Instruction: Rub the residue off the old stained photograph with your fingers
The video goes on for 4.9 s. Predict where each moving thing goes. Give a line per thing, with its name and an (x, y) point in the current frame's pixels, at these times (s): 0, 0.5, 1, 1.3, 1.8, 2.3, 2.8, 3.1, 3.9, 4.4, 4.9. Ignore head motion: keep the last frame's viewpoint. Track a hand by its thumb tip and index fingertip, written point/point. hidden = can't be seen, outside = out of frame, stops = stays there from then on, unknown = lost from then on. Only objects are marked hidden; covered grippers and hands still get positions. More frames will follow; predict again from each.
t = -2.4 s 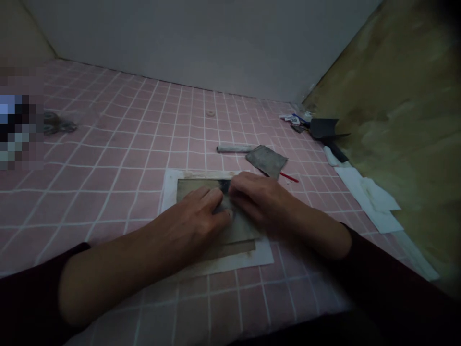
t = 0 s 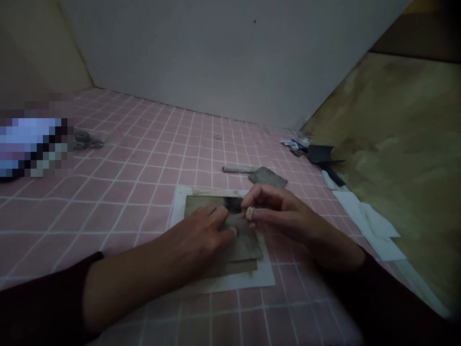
small pale ring: (250, 213) (249, 210) (253, 203) (245, 208) (241, 211) (239, 210) (240, 211) (241, 210) hidden hidden (240, 213)
right hand: (250, 215)/(246, 209) (248, 211)/(247, 206) (250, 199)/(247, 197) (247, 208)/(245, 203) (244, 214)/(241, 207) (242, 216)/(238, 208) (242, 217)/(236, 212) (242, 218)/(236, 211) (249, 216)/(234, 215) (244, 217)/(238, 216) (242, 215)/(245, 217)

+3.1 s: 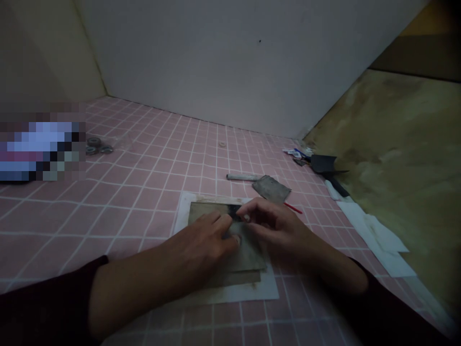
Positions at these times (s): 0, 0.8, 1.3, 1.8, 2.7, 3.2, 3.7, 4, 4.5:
right hand: (247, 226)/(240, 219) (253, 225)/(238, 224) (248, 225)/(242, 225) (246, 223)/(248, 226) (252, 229)/(247, 228) (247, 224)/(250, 229) (247, 223)/(249, 226) (249, 220)/(250, 227) (246, 222)/(245, 230)

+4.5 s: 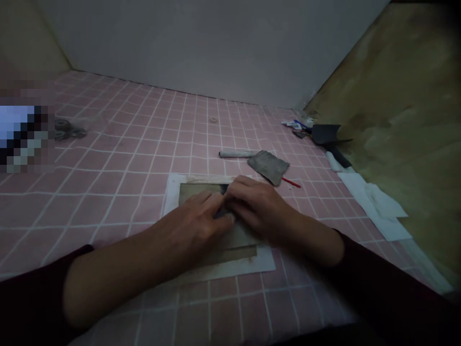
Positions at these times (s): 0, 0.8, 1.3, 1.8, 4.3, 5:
right hand: (240, 201)/(240, 209) (244, 201)/(245, 207) (242, 204)/(243, 211) (247, 204)/(251, 210) (241, 205)/(246, 216) (240, 208)/(242, 218)

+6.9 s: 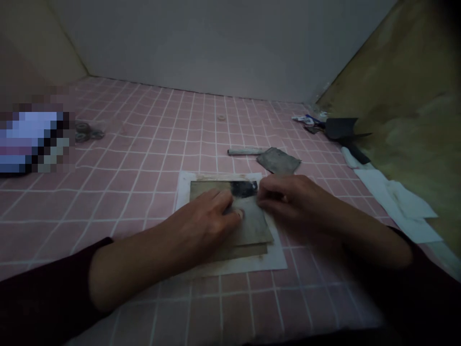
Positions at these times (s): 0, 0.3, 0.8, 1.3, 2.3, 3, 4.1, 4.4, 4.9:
right hand: (254, 201)/(259, 208) (254, 202)/(254, 210) (252, 200)/(255, 208) (253, 204)/(259, 213) (252, 202)/(255, 211) (251, 199)/(253, 206) (259, 209)/(269, 216) (257, 215)/(269, 221) (255, 214)/(263, 222)

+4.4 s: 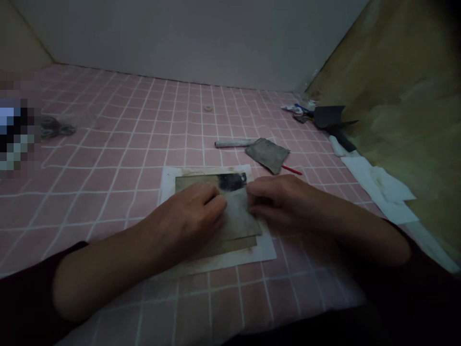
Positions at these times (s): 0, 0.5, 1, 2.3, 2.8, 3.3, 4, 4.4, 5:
worn grey sandpaper sheet with a black patch: (217, 206) (213, 204) (217, 206) (211, 205) (205, 202) (190, 206) stops
left hand: (222, 210)/(215, 218) (223, 212)/(215, 217) (221, 211)/(214, 219) (218, 245)/(216, 251) (220, 237)/(222, 232) (202, 240)/(204, 248) (206, 242)/(216, 228) (208, 244)/(205, 250) (216, 265)/(213, 240)
right hand: (245, 209)/(256, 214) (242, 208)/(250, 215) (246, 209)/(256, 216) (267, 280)/(270, 287) (270, 289)/(268, 289) (267, 286)/(263, 288) (239, 192)/(236, 192) (234, 192)/(235, 195) (219, 199)/(223, 207)

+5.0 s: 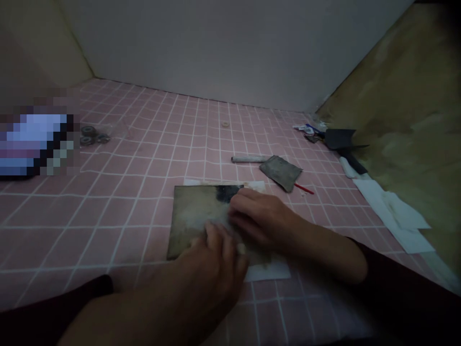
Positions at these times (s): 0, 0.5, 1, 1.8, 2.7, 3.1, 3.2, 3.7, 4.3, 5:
left hand: (233, 279)/(231, 254) (231, 269)/(230, 255) (226, 268)/(227, 256) (226, 266)/(229, 255) (227, 264)/(229, 255) (225, 267)/(227, 258) (226, 266)/(228, 256) stops
right hand: (240, 215)/(243, 223) (245, 210)/(250, 218) (243, 210)/(246, 216) (241, 206)/(244, 212) (247, 202)/(251, 209) (246, 202)/(246, 208) (242, 203)/(240, 209) (248, 201)/(251, 207) (242, 202)/(242, 209) (241, 206)/(241, 213)

